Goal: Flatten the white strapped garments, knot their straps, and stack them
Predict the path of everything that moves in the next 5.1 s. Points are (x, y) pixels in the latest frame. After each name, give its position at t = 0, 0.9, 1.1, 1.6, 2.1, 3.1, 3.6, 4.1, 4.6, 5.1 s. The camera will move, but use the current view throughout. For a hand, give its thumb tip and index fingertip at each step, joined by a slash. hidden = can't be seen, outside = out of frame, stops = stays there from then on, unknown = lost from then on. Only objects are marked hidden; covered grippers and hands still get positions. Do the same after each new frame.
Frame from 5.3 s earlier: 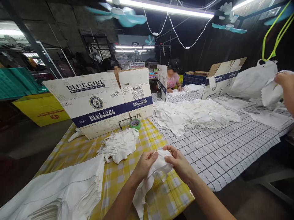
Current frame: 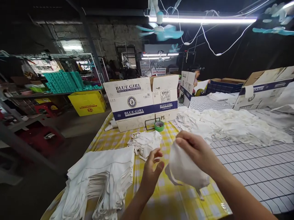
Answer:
white strapped top with scalloped hem: (186, 166) (159, 183) (163, 183) (160, 182) (162, 179) (166, 189) (166, 192) (169, 185) (167, 186) (172, 181)
left hand: (164, 162)/(162, 150) (147, 155)/(148, 151) (152, 178)/(155, 172) (146, 202)/(149, 194) (137, 196)/(141, 192) (131, 209)/(135, 201) (137, 201)/(137, 207) (141, 176)/(140, 181) (146, 169)/(146, 172) (170, 186)/(174, 180)
right hand: (179, 141)/(181, 149) (187, 152)/(187, 151) (191, 166)/(185, 161) (173, 203)/(169, 191) (190, 186)/(186, 186) (205, 201)/(200, 205) (197, 211)/(195, 208) (198, 181)/(197, 183) (184, 183)/(179, 176) (152, 154)/(149, 156)

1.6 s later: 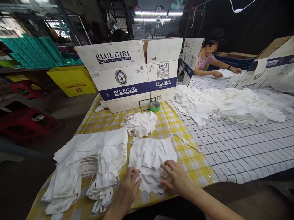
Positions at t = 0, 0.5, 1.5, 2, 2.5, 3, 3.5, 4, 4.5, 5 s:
white strapped top with scalloped hem: (153, 162) (155, 160) (158, 168) (158, 172) (161, 167) (160, 169) (165, 167) (167, 147) (152, 129) (159, 133)
left hand: (139, 179)/(142, 172) (129, 176)/(133, 171) (123, 187)/(127, 179) (128, 181)/(129, 185) (132, 160)/(132, 164) (137, 153)/(137, 156) (163, 170)/(167, 163) (159, 171)/(160, 166) (100, 137)/(95, 140) (113, 135)/(110, 128)
right hand: (165, 179)/(161, 170) (182, 165)/(178, 165) (195, 177)/(190, 180) (187, 185)/(185, 182) (191, 161)/(190, 163) (177, 163)/(172, 157) (142, 139)/(140, 142) (175, 113)/(172, 112) (208, 107)/(205, 107) (199, 105)/(198, 108)

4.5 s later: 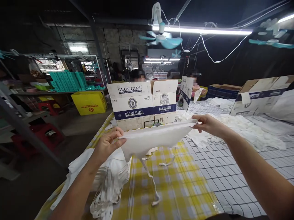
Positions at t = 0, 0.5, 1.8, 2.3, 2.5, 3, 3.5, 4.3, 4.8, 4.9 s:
white strapped top with scalloped hem: (156, 138) (161, 143) hidden (169, 174) (170, 179) (173, 176) (173, 177) (175, 169) (172, 157) (172, 157)
small crumpled white strapped garment: hidden hidden hidden (110, 114) (129, 119) (163, 128) (168, 131) stops
left hand: (125, 140)/(121, 143) (132, 140)/(129, 137) unknown

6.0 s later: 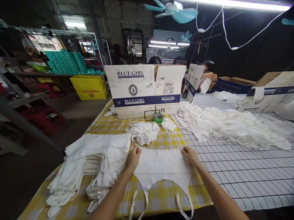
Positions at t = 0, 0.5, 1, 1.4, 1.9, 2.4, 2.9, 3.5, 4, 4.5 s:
white strapped top with scalloped hem: (162, 164) (162, 159) (161, 156) stops
left hand: (141, 150)/(140, 153) (142, 148)/(141, 145) (170, 161)/(175, 154) (176, 166)/(180, 159) (176, 166)/(180, 159) (176, 166)/(180, 159) (195, 181)/(198, 177) (181, 170)/(180, 180) (181, 169)/(179, 178) (174, 164)/(175, 162)
right hand: (183, 151)/(184, 153) (183, 145)/(183, 146) (192, 212)/(190, 212) (211, 214)/outside outside outside (220, 197)/(225, 202) (187, 175)/(182, 173) (185, 174)/(182, 175) (189, 166)/(186, 162)

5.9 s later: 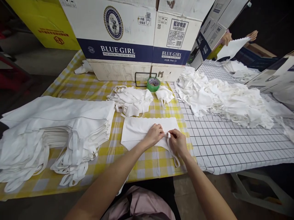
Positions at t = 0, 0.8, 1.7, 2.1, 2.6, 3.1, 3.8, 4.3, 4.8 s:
white strapped top with scalloped hem: (150, 133) (151, 132) (151, 134) (149, 137) (148, 137) (148, 136) (145, 139) (147, 135) (149, 135)
left hand: (165, 134)/(165, 137) (165, 137)/(165, 135) (140, 138)/(146, 130) (133, 151)/(142, 143) (133, 151)/(142, 141) (133, 151)/(141, 141) (150, 153)/(154, 162) (140, 146)/(142, 142) (138, 139)/(141, 140)
right hand: (171, 134)/(168, 135) (171, 135)/(168, 134) (149, 202)/(149, 194) (125, 201)/(122, 208) (161, 213)/outside (196, 175)/(191, 176) (159, 152)/(156, 154) (155, 147)/(148, 146) (146, 142)/(146, 142)

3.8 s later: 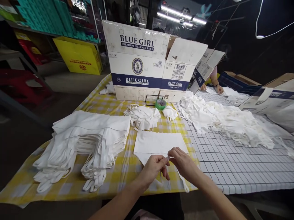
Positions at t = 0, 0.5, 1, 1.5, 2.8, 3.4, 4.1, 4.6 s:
left hand: (167, 157)/(169, 166) (154, 155)/(156, 151) (151, 149)/(153, 151) (153, 147)/(152, 150) (153, 148)/(153, 149) (150, 155)/(156, 148) (141, 137)/(138, 134) (148, 145)/(149, 137)
right hand: (172, 158)/(170, 160) (168, 156)/(162, 154) (159, 152)/(158, 152) (156, 146)/(153, 145) (155, 148)/(153, 149) (161, 174)/(157, 165) (187, 142)/(186, 142) (183, 143)/(183, 136)

